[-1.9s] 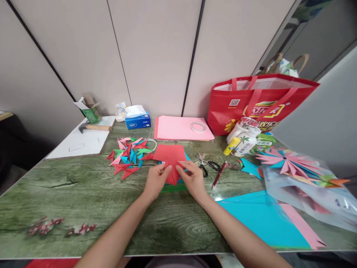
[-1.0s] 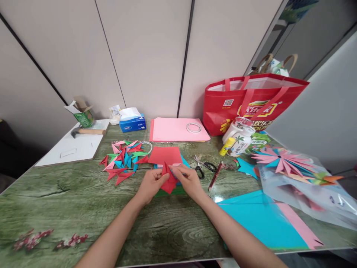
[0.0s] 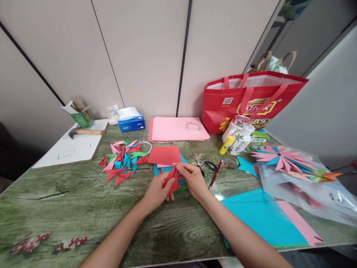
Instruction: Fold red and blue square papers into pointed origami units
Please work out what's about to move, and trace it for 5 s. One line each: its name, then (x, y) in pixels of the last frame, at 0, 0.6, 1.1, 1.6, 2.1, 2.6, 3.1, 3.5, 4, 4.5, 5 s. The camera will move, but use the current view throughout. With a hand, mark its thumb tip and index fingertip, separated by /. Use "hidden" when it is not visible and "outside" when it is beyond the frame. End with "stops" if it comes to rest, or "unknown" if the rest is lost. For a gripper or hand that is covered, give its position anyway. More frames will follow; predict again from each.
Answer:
folded red origami paper: (173, 181) (173, 181) (175, 182) (174, 182) (172, 183) (173, 184) (177, 186) (179, 190) (174, 185) (174, 186) (175, 182)
left hand: (178, 179)/(178, 183) (178, 179)/(178, 183) (179, 179)/(180, 185) (176, 177)/(181, 184) (178, 181)/(182, 189) (179, 184)/(183, 190) (186, 189)/(189, 195) (189, 191)/(193, 199) (183, 184)/(184, 192) (181, 184)/(183, 200) (177, 178)/(177, 180)
right hand: (178, 167)/(174, 168) (180, 164)/(176, 169) (178, 166)/(176, 172) (174, 172)/(173, 171) (173, 176)/(171, 174) (172, 177)/(173, 173) (178, 167)/(181, 179) (177, 171)/(182, 183) (175, 173)/(176, 181) (173, 171)/(176, 182) (177, 167)/(176, 176)

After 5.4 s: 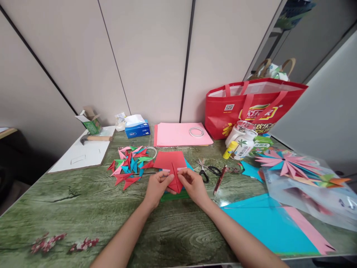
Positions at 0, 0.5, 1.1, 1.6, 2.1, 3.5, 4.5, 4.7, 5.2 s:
folded red origami paper: (175, 181) (174, 174) (175, 172) (176, 177) (177, 179) (177, 182) (174, 184) (173, 179) (180, 166)
left hand: (176, 176)/(174, 178) (174, 179)/(172, 174) (171, 178)/(175, 172) (174, 178)/(175, 175) (174, 179)/(175, 174) (175, 178)/(177, 177) (176, 181)/(173, 185) (171, 178)/(174, 181) (170, 174)/(170, 164)
right hand: (179, 176)/(178, 176) (177, 179)/(176, 171) (179, 178)/(176, 174) (179, 178)/(177, 175) (181, 176)/(178, 173) (178, 178)/(178, 175) (178, 178)/(178, 181) (177, 178)/(176, 178) (182, 173)/(183, 168)

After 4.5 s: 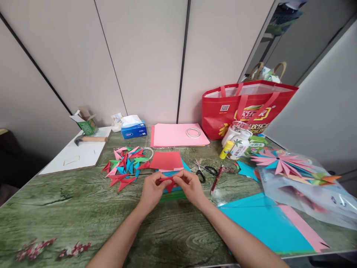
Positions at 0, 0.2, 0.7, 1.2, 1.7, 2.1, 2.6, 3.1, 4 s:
folded red origami paper: (170, 185) (168, 179) (176, 166) (167, 178) (171, 182) (170, 177) (170, 171) (168, 175) (164, 182)
left hand: (172, 181)/(169, 185) (167, 178)/(170, 182) (166, 174)/(167, 164) (169, 175)/(169, 177) (166, 174)/(167, 176) (164, 171)/(165, 173) (168, 175)/(168, 166) (173, 179)/(173, 178) (165, 179)/(164, 176)
right hand: (174, 178)/(174, 181) (173, 178)/(172, 178) (178, 174)/(179, 168) (172, 178)/(173, 181) (169, 184)/(170, 183) (171, 180)/(170, 176) (176, 178)/(171, 175) (173, 179)/(175, 174) (172, 179)/(171, 182)

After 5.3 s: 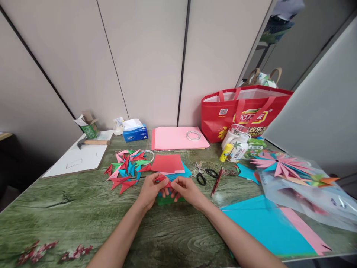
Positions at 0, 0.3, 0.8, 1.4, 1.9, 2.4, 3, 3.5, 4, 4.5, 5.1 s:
folded red origami paper: (161, 179) (163, 178) (170, 177) (173, 177) (173, 179) (173, 181) (174, 181) (172, 183) (172, 184) (173, 177) (172, 177)
left hand: (173, 179)/(169, 183) (172, 178)/(169, 182) (174, 178)/(174, 180) (171, 175)/(172, 182) (171, 176)/(171, 189) (175, 179)/(171, 190) (176, 181)/(173, 190) (174, 180)/(174, 183) (175, 182)/(172, 185) (173, 181)/(171, 181) (172, 178)/(172, 177)
right hand: (170, 183)/(173, 188) (171, 182)/(174, 188) (173, 180)/(174, 178) (174, 178)/(176, 180) (174, 179)/(175, 181) (173, 179)/(176, 183) (175, 178)/(176, 181) (174, 180)/(175, 180) (174, 181)/(173, 182) (176, 178)/(176, 175) (172, 184)/(172, 180)

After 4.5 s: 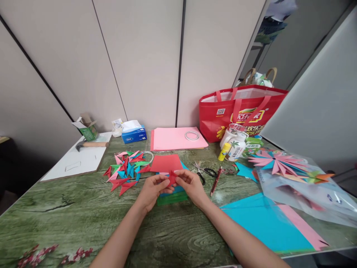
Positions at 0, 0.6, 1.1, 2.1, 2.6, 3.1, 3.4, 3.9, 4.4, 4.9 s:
left hand: (172, 182)/(171, 181) (171, 179)/(171, 177) (172, 180)/(169, 179) (171, 181)/(168, 174) (169, 180)/(169, 178) (173, 184)/(174, 181) (173, 186)/(179, 183) (171, 181)/(171, 176) (172, 181)/(171, 177) (169, 179)/(173, 184)

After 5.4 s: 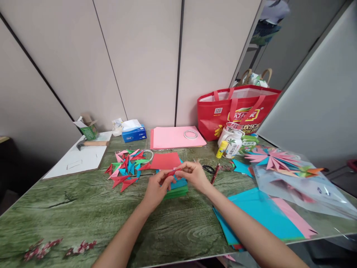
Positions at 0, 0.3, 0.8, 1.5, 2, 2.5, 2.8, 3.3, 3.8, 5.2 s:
folded red origami paper: (172, 173) (172, 177) (177, 178) (173, 183) (171, 176) (169, 172) (168, 172) (168, 171) (168, 173) (171, 177)
black-handled scissors: (204, 168) (204, 168) (204, 168) (201, 168) (199, 168) (201, 166) (192, 160) (185, 193) (182, 197) (183, 199)
left hand: (172, 176)/(175, 177) (173, 178)/(174, 186) (178, 184)/(173, 180) (174, 175)/(174, 181) (173, 177)/(174, 174) (170, 174)/(173, 170) (170, 173)/(172, 170) (170, 176)/(172, 168) (172, 177)/(174, 170) (173, 182)/(176, 174)
right hand: (175, 174)/(177, 172) (177, 178)/(180, 179) (175, 182)/(175, 178) (179, 177)/(181, 176) (205, 171)/(204, 167) (204, 168)/(201, 162) (197, 165)/(190, 154) (196, 190)/(178, 196) (192, 196)/(177, 201) (191, 205)/(177, 205)

